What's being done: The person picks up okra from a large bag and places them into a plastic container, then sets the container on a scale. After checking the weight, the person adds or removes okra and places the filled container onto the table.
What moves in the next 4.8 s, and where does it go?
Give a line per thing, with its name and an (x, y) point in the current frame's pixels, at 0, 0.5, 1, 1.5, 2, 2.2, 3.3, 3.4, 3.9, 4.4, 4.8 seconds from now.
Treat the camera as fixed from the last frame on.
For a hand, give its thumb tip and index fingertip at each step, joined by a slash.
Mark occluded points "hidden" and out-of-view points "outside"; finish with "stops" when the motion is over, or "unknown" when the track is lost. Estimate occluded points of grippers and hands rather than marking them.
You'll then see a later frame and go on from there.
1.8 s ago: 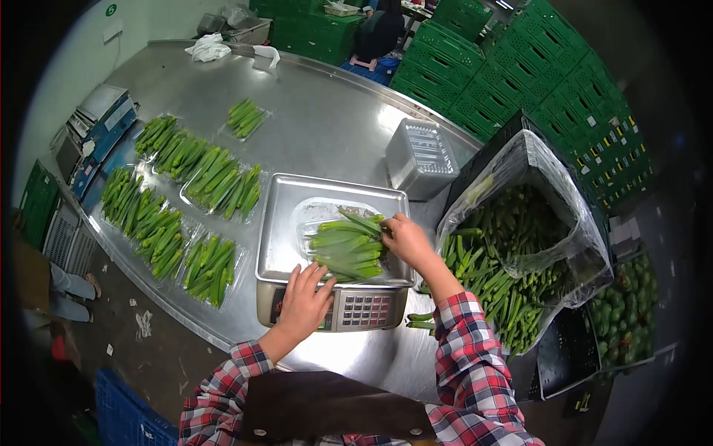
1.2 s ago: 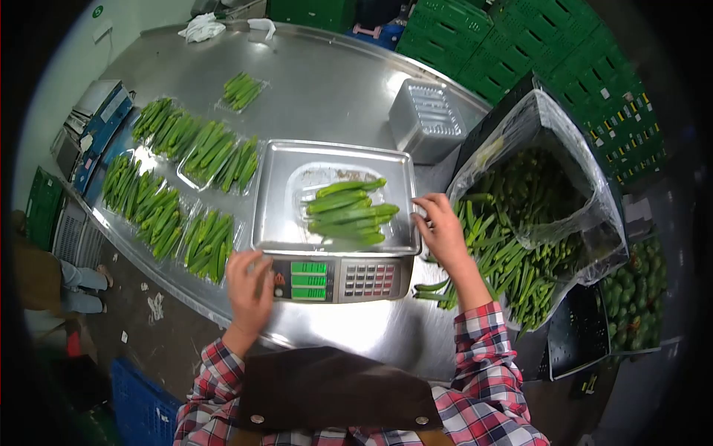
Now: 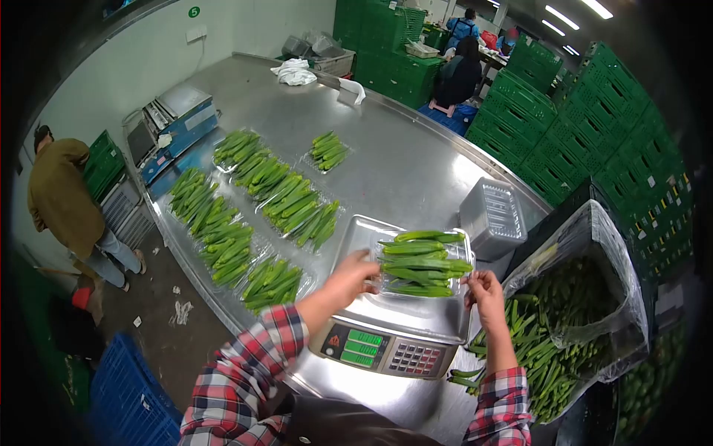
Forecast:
clear plastic tray of okra: (421, 263) (388, 172) (374, 177) stops
clear plastic tray: hidden hidden (502, 208) (500, 347) (440, 428) (461, 428) stops
handful of okra: hidden hidden hidden hidden hidden hidden (555, 379) (555, 377) (555, 379) (557, 386) (487, 422)
left hand: (375, 271)/(375, 254) (367, 187)/(371, 183) (358, 188)/(355, 190) (428, 347)/(454, 319) (412, 431)/(422, 429) (425, 441)/(436, 437) (458, 433)/(465, 428) (459, 432)/(466, 428) (460, 432)/(467, 429) (461, 420)/(469, 416) (446, 399)/(448, 391)
right hand: (473, 278)/(472, 278) (489, 226)/(496, 215) (491, 221)/(493, 221) (500, 388)/(505, 382) outside/(465, 443) outside (536, 388)/(562, 371) (532, 388)/(560, 370) (535, 388)/(560, 371) (545, 394)/(564, 380) (488, 439)/(502, 419)

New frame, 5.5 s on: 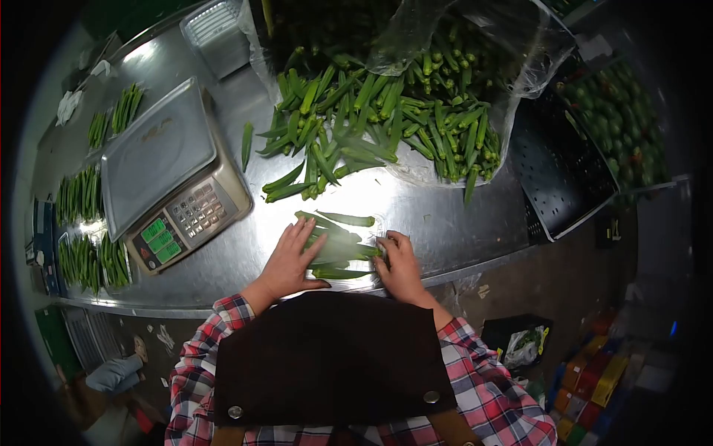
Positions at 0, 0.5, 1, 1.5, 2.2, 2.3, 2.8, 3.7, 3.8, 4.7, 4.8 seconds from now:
clear plastic tray: (338, 249) (338, 249) (338, 249) (339, 241) (177, 168) (170, 167) stops
handful of okra: (339, 246) (339, 242) (339, 242) (339, 240) (174, 168) (168, 167) stops
okra pod: hidden (461, 171) (431, 196) (354, 248) hidden hidden hidden hidden hidden hidden hidden
okra pod: hidden hidden hidden hidden hidden hidden (340, 146) (163, 148) stops
left hand: (325, 285)/(324, 233) (336, 283)/(348, 237) (322, 268)/(309, 217) (293, 249)/(284, 233) (163, 255)/(174, 245) (173, 260)/(185, 252) (219, 262)/(230, 257) (203, 280)/(213, 273) (208, 278)/(218, 272) (128, 241)/(137, 232) (128, 237)/(138, 229)
right hand: (375, 261)/(382, 240) (454, 174)/(461, 175) (436, 215)/(438, 207) (383, 245)/(387, 245) (206, 148)/(215, 146) (199, 156)/(210, 153) (330, 158)/(340, 148) (177, 137)/(179, 120) (218, 132)/(222, 116) (201, 170)/(211, 175) (208, 169)/(213, 173)

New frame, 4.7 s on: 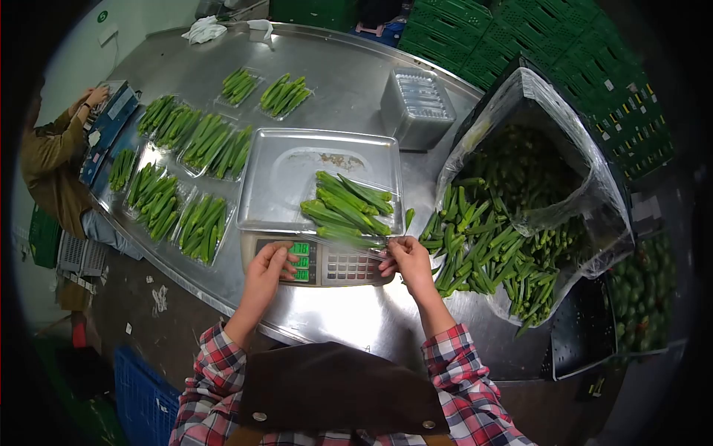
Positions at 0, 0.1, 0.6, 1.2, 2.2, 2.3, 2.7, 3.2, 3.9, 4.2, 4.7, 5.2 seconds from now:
clear plastic tray: (351, 211) (351, 213) (323, 243) (397, 317) (415, 332) (416, 334) (412, 326) (417, 322) (384, 264) (369, 223) stops
handful of okra: (348, 209) (347, 211) (321, 242) (395, 318) (414, 334) (415, 335) (411, 328) (415, 325) (383, 263) (367, 222) stops
okra pod: hidden hidden hidden (430, 310) (554, 344) (602, 339) hidden hidden hidden hidden hidden hidden
okra pod: hidden hidden hidden hidden (498, 285) (498, 285) (496, 283) (503, 312) hidden hidden hidden hidden
left hand: (282, 250)/(292, 247) (283, 246)/(293, 243) (266, 233)/(289, 237) (347, 296)/(360, 294) (403, 317)/(408, 320) (404, 318)/(409, 323) (397, 317)/(402, 319) (397, 313)/(401, 312) (328, 266)/(347, 257) (299, 288)/(315, 286) (337, 322)/(345, 325) (316, 294)/(328, 298)
right hand: (392, 240)/(390, 245) (396, 242)/(392, 244) (388, 260)/(380, 254) (449, 316)/(458, 306) (557, 354)/(555, 352) (585, 365)/(584, 362) (495, 294)/(499, 288) (496, 320)/(496, 311) (440, 287)/(427, 288) (412, 247)/(399, 254) (433, 266)/(414, 273) (404, 262)/(401, 256)

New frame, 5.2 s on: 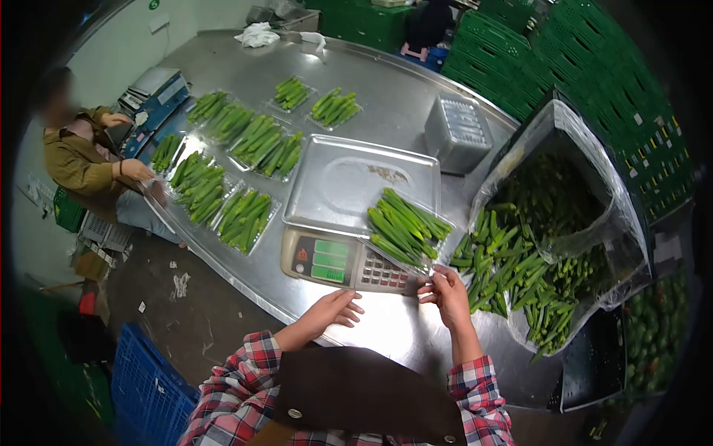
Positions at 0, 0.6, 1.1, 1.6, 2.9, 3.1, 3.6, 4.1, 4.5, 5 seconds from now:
clear plastic tray: (408, 231) (356, 263) (208, 167) (167, 164) hidden hidden hidden hidden hidden hidden
clear plastic tray: hidden hidden hidden hidden (461, 328) (457, 350) (476, 358) (483, 358) (490, 360) (480, 358)
handful of okra: (407, 229) (352, 263) (206, 166) (166, 163) hidden hidden hidden hidden hidden hidden
handful of okra: hidden hidden hidden hidden (563, 320) (563, 320) (568, 311) (562, 315) (563, 342) (471, 356)
left hand: (351, 292)/(360, 299) (304, 259)/(321, 261) (169, 183)/(181, 179) (162, 171)/(161, 172) (412, 286)/(412, 283) (408, 324)/(408, 303) (431, 343)/(434, 326) (442, 340)/(442, 326) (451, 340)/(450, 327) (426, 344)/(426, 332)
right hand: (437, 273)/(433, 268) (409, 292)/(401, 290) (371, 202)/(369, 198) (430, 159)/(432, 161) (461, 367)/(462, 361) (448, 385)/(453, 375) (561, 313)/(581, 315) (550, 326)/(574, 311) (565, 346)/(568, 330) (470, 373)/(477, 342)

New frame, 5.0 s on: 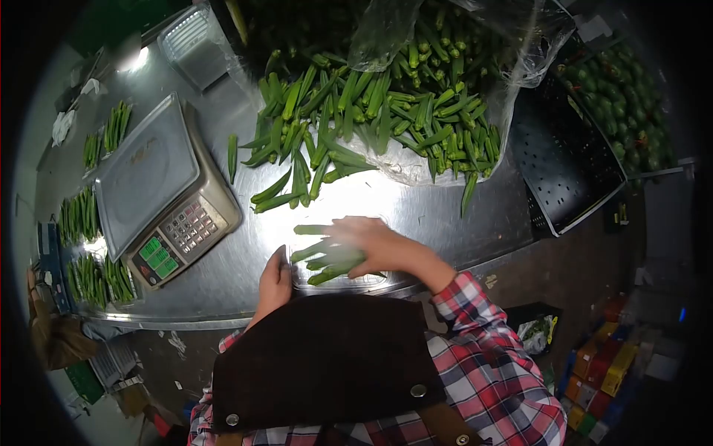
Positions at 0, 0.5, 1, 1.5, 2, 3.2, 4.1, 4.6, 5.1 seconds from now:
clear plastic tray: (339, 258) (339, 258) (339, 258) (339, 258) (339, 258) (335, 252) (164, 189) stops
handful of okra: (331, 255) (338, 256) (341, 249) (341, 249) (341, 249) (335, 250) (161, 190) stops
small bunch of okra: hidden hidden (488, 144) (479, 141) (395, 222) (346, 240) hidden hidden hidden
okra pod: hidden hidden hidden hidden hidden (386, 193) (386, 193) (395, 181) (382, 193)
left hand: (286, 266)/(283, 251) (338, 292)/(331, 245) (329, 278)/(327, 238) (328, 282)/(320, 236) (326, 276)/(300, 223) (291, 256)/(283, 229) (202, 296)/(206, 285) (212, 296)/(218, 287) (219, 293)/(225, 286)
right hand: (353, 272)/(329, 232) (373, 272)/(371, 255) (470, 192)/(480, 190) (467, 150)/(484, 142) (399, 238)/(403, 207) (380, 259)/(382, 253) (233, 175)/(241, 172) (390, 185)/(392, 176) (397, 204)/(393, 191)

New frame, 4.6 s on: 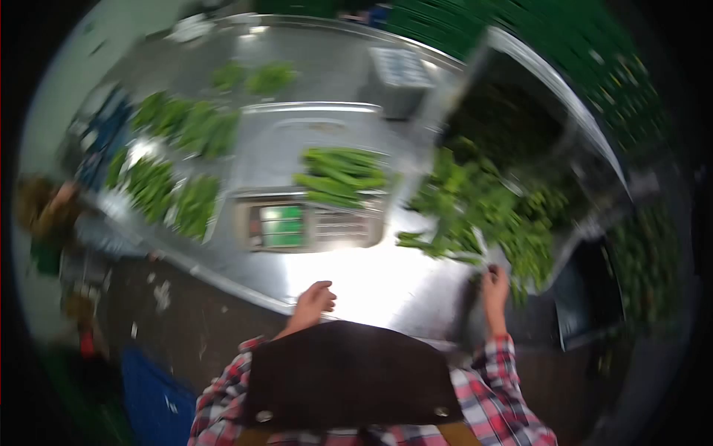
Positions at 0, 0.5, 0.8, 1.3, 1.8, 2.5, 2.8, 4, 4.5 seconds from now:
clear plastic tray: (342, 178) (342, 178) (342, 178) (342, 178) (342, 178) (339, 187) (275, 192) (118, 166) (118, 166)
handful of okra: (341, 177) (341, 177) (341, 177) (341, 177) (341, 177) (336, 185) (268, 192) (117, 165) (117, 165)
okra pod: (465, 260) (465, 260) (459, 259) (363, 171) hidden hidden hidden hidden hidden
left hand: (326, 292)/(330, 286) (334, 292)/(339, 289) (331, 290)/(335, 287) (323, 288)/(329, 285) (330, 290)/(336, 287) (269, 223)/(290, 221) (220, 226)/(235, 223) (109, 194)/(105, 196) (161, 216)/(165, 205)
right hand: (486, 272)/(489, 267) (486, 287)/(487, 277) (459, 268)/(466, 260) (370, 184)/(379, 164) (421, 220)/(421, 216) (388, 216)/(383, 212) (327, 203)/(322, 199) (397, 78)/(402, 73) (392, 72)/(397, 73)

